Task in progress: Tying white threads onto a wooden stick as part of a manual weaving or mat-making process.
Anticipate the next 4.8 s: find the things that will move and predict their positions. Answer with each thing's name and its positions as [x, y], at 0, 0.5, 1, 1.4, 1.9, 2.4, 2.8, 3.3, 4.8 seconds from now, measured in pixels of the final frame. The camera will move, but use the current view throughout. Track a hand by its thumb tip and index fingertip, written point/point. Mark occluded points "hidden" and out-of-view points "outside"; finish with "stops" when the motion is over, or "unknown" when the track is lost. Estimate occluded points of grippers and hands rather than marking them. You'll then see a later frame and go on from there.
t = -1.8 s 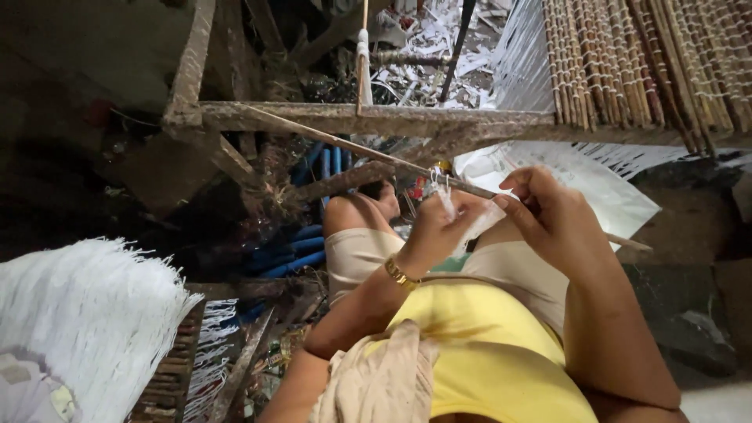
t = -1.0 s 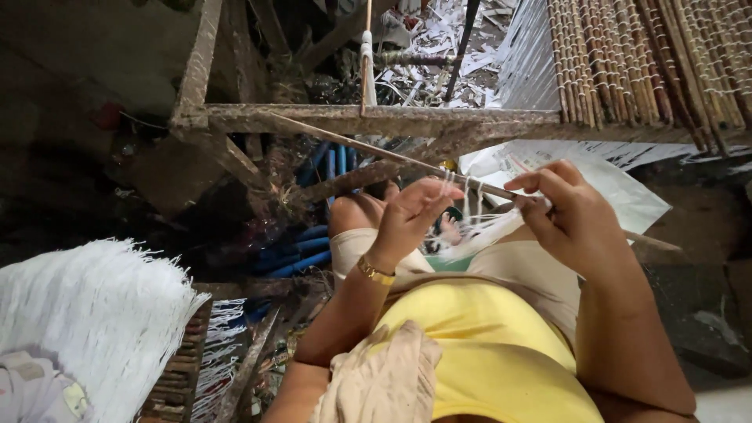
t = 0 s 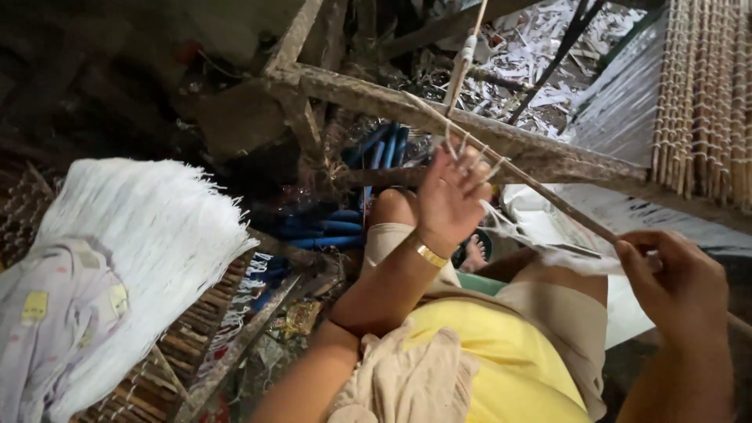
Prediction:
wooden stick with hanging white thread loops: [552, 196] [575, 153] [520, 153] [461, 113] [455, 115] [458, 115] [457, 115] [450, 117] [469, 132]
small bunch of white threads: [576, 261] [620, 261] [616, 241] [600, 248] [582, 249] [562, 251] [563, 252] [562, 251] [568, 252]
left hand: [442, 149]/[452, 144] [429, 164]/[442, 188] [581, 215]/[595, 205] [587, 242]/[584, 228] [574, 235]/[578, 233] [561, 217]/[566, 223] [545, 206]/[551, 212] [561, 222]/[576, 224] [520, 188]/[524, 194]
right hand: [624, 246]/[626, 242] [656, 233]/[651, 229] [663, 236]/[645, 214] [635, 235]/[623, 230] [613, 237]/[613, 235] [613, 239]/[611, 238] [609, 238]/[607, 237] [597, 233]/[611, 243] [630, 249]/[617, 236]

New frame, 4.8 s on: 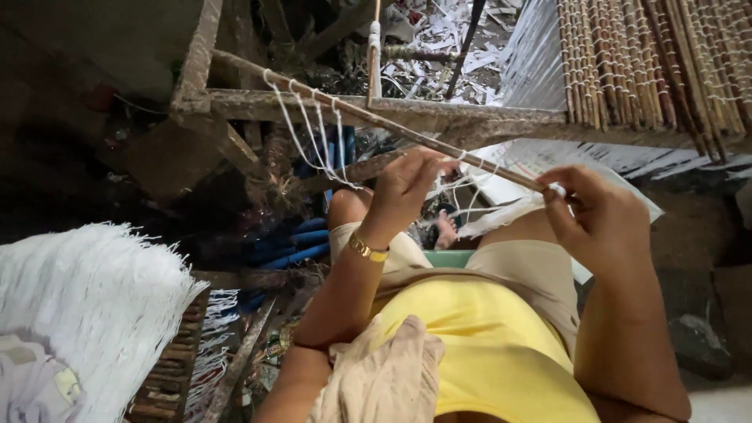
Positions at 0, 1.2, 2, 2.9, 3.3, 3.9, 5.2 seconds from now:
wooden stick with hanging white thread loops: [382, 122] [394, 99] [456, 64] [350, 87] [344, 86] [337, 74] [339, 61]
small bunch of white threads: [503, 215] [497, 212] [580, 178] [510, 211] [511, 205] [498, 196] [493, 200]
left hand: [442, 166]/[448, 170] [391, 127]/[401, 135] [440, 172]/[443, 179] [515, 190]/[517, 184] [519, 192]/[519, 188] [477, 164]/[487, 169] [485, 160]/[494, 156]
right hand: [555, 198]/[542, 188] [541, 176]/[542, 178] [628, 127]/[622, 129] [551, 180]/[550, 183] [544, 179]/[542, 175] [546, 175]/[544, 166] [555, 171]/[544, 155]

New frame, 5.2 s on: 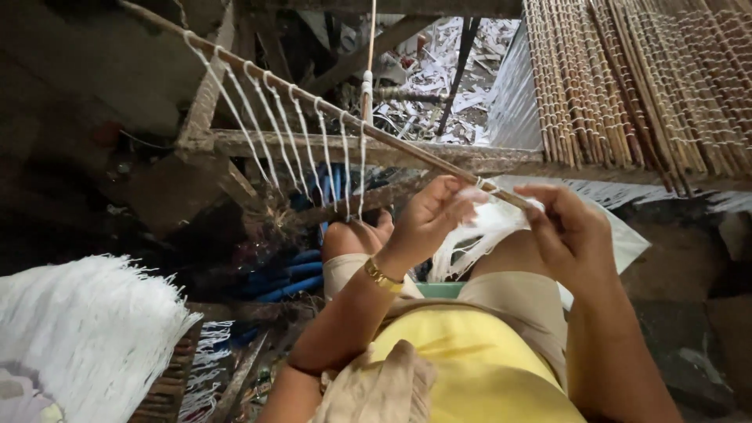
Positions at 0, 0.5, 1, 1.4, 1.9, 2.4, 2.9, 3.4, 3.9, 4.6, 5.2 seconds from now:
wooden stick with hanging white thread loops: [335, 112] [342, 142] [334, 121] [368, 121] [408, 92] [359, 132] [344, 122] [341, 143] [286, 177] [308, 174] [299, 155]
small bunch of white threads: [482, 235] [494, 235] [495, 231] [503, 223] [535, 216] [497, 228] [498, 242] [481, 251] [498, 290] stops
left hand: [468, 200]/[476, 196] [471, 209]/[451, 217] [437, 183]/[447, 208] [377, 160]/[393, 152] [386, 217]/[395, 230] [485, 208]/[496, 211] [484, 212]/[492, 223] [475, 210]/[488, 200] [353, 185]/[352, 176] [508, 233]/[513, 232] [480, 216]/[491, 216]
right hand: [532, 210]/[521, 195] [530, 214]/[535, 217] [519, 207]/[523, 209] [533, 200]/[542, 196] [583, 160]/[587, 156] [532, 208]/[530, 201] [546, 216]/[536, 209] [539, 243]/[535, 224] [548, 293]/[556, 290] [537, 241]/[524, 225] [536, 226]/[535, 215]

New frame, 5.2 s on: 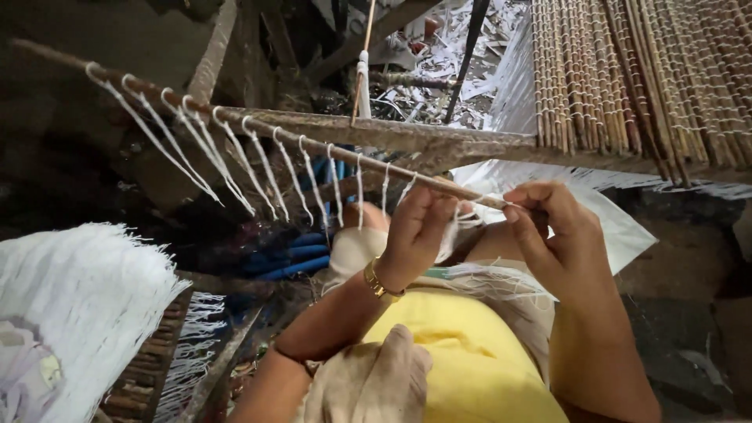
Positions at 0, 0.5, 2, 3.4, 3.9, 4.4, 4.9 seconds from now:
wooden stick with hanging white thread loops: [276, 133] [273, 127] [552, 23] hidden hidden hidden hidden
left hand: [456, 199]/[466, 201] [463, 204]/[470, 200] [410, 233]/[412, 241] [435, 244]/[435, 248] [428, 234]/[432, 237] stops
right hand: [511, 212]/[511, 200] [514, 205]/[507, 195] [587, 76]/[574, 42] [529, 218]/[531, 225] [519, 217]/[519, 224] [525, 217]/[527, 224] [516, 216]/[527, 224]

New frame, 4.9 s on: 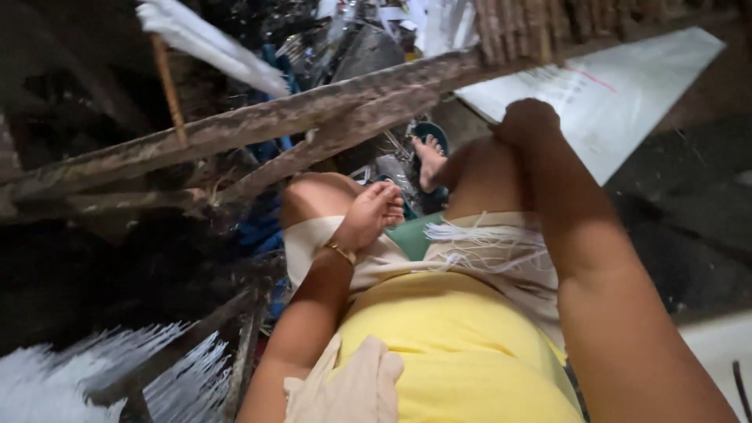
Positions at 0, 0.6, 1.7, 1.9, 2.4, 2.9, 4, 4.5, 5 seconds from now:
small bunch of white threads: [482, 242] [482, 242] [482, 242] [482, 242] [482, 242] [487, 255] [424, 242] [415, 225] [459, 220]
left hand: [394, 187]/[398, 187] [396, 187]/[401, 187] [391, 186]/[393, 184] [386, 183]/[391, 185] [406, 190]/[407, 190] [466, 252]/[475, 222] [424, 225]/[413, 235] [419, 185]/[413, 194] [475, 218]/[476, 221]
right hand: [500, 119]/[519, 121] [501, 118]/[522, 120] [507, 133]/[508, 129] [571, 166]/[564, 159] [569, 227]/[566, 214] [507, 260]/[494, 230] [730, 49]/[728, 10] outside outside

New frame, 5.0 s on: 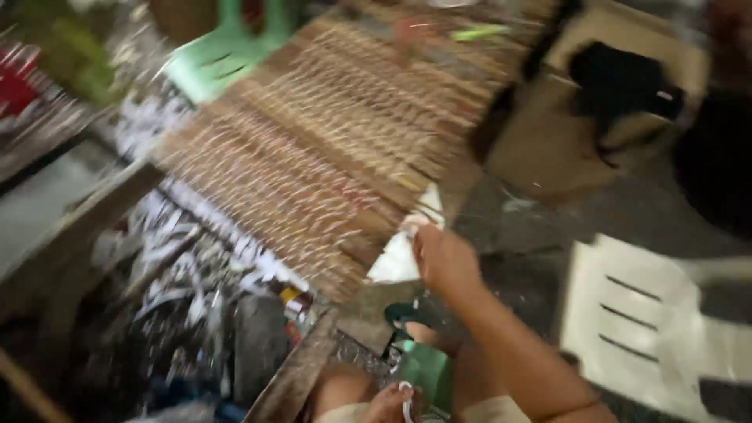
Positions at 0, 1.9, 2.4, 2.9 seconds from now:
small bunch of white threads: [407, 399] outside outside outside
dark brown wooden stick: [317, 159] outside outside outside
left hand: [415, 390]/[418, 391] outside outside outside
right hand: [417, 251]/[409, 235] outside outside outside

